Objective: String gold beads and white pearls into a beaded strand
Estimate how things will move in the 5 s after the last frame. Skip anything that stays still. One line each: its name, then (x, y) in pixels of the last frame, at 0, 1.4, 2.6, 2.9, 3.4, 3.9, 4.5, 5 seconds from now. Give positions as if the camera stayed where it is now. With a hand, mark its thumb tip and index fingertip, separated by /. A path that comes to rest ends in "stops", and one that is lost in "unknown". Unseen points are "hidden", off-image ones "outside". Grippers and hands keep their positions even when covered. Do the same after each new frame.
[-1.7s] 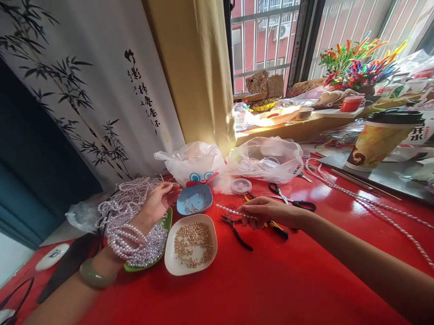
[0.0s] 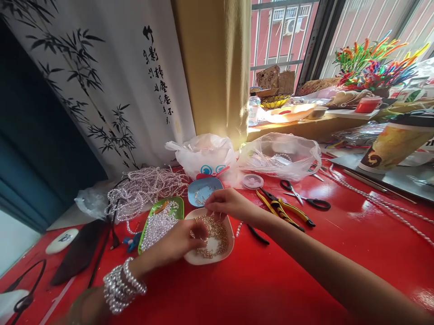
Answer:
short pearl and gold bead strand on thread: (239, 229) (231, 229) (233, 232) (233, 232) (235, 214) stops
left hand: (205, 243)/(207, 239) (177, 210)/(179, 208) (171, 226)/(175, 222) (173, 212)/(177, 213) (188, 208)/(191, 206) (195, 214)/(196, 211) (194, 216)/(196, 213) (185, 213)/(188, 209)
right hand: (208, 206)/(208, 210) (198, 209)/(204, 213) (198, 212)/(204, 216) (198, 213)/(205, 217) (199, 218)/(204, 222) (203, 222)/(206, 227) (204, 224)/(206, 228) (196, 218)/(200, 225)

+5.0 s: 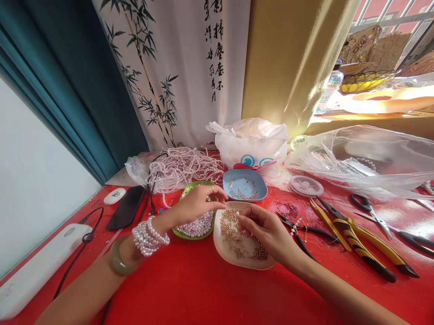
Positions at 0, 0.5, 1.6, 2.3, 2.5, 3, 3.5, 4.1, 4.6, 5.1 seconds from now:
left hand: (225, 207)/(228, 202) (206, 221)/(209, 219) (237, 251)/(242, 255) (237, 208)/(234, 209) (237, 208)/(234, 206) (238, 209)/(234, 208) (238, 211)/(236, 212) (236, 209)/(238, 206) (241, 257)/(248, 246) (208, 197)/(214, 200)
right hand: (239, 217)/(242, 227) (238, 215)/(243, 225) (247, 206)/(249, 215) (243, 217)/(248, 227) (242, 220)/(246, 230) (241, 220)/(245, 229) (241, 218)/(239, 223) (240, 220)/(242, 229) (244, 224)/(248, 234) (245, 222)/(250, 230)

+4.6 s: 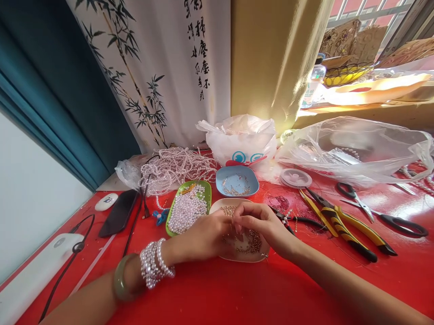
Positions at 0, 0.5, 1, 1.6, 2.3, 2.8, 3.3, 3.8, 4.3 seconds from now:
short pearl and gold bead strand on thread: (285, 219) (285, 220) (285, 218) (284, 220) (284, 221) (284, 221) (286, 219) (287, 220) (274, 237)
left hand: (235, 251)/(241, 240) (201, 195)/(207, 198) (205, 194)/(205, 197) (228, 206)/(229, 204) (230, 210)/(231, 207) (231, 214)/(229, 209) (231, 216)/(227, 215) (228, 205)/(228, 206) (231, 247)/(236, 243)
right hand: (234, 219)/(239, 228) (235, 217)/(240, 225) (234, 217)/(238, 225) (234, 217)/(239, 224) (235, 220)/(241, 226) (231, 217)/(236, 224) (232, 221)/(233, 229) (234, 220)/(236, 228) (247, 205)/(249, 214)

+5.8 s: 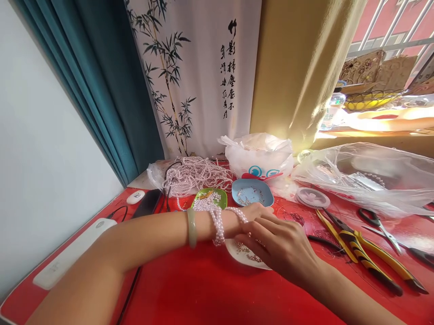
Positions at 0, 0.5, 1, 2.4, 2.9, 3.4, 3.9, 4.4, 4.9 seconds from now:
right hand: (240, 236)/(245, 236) (250, 225)/(249, 225) (242, 225)/(247, 227) (236, 241)/(233, 236) (247, 213)/(252, 213) (251, 212)/(252, 217) (254, 213)/(254, 216) (256, 214)/(257, 218) (251, 225)/(258, 234)

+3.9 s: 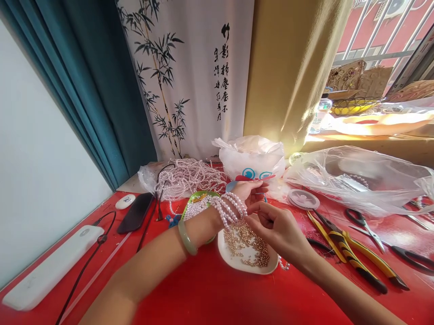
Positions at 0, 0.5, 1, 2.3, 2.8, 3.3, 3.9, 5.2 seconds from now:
short pearl and gold bead strand on thread: (283, 265) (283, 265) (283, 265) (283, 265) (283, 257) (282, 250) (284, 250) (282, 236)
right hand: (246, 217)/(247, 219) (249, 218)/(250, 222) (244, 228)/(251, 238) (245, 221)/(241, 220) (245, 222)/(238, 209) (261, 196)/(250, 196) (260, 200)/(259, 199) (271, 191)/(269, 197)

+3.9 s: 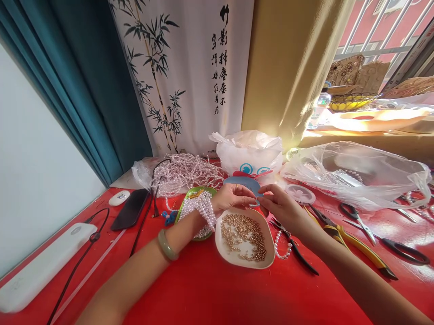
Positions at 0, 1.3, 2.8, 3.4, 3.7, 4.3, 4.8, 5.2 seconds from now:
short pearl and gold bead strand on thread: (282, 246) (280, 232) (347, 246) (277, 224) hidden hidden hidden hidden
left hand: (259, 202)/(255, 200) (276, 207)/(273, 209) (243, 231)/(246, 228) (256, 237)/(255, 239) (252, 235)/(254, 235) (243, 205)/(242, 205) (245, 208)/(244, 207) (246, 208)/(244, 206)
right hand: (259, 197)/(258, 195) (270, 188)/(268, 194) (330, 166)/(325, 178) (253, 200)/(257, 206) (250, 203)/(255, 208) (243, 212)/(251, 219) stops

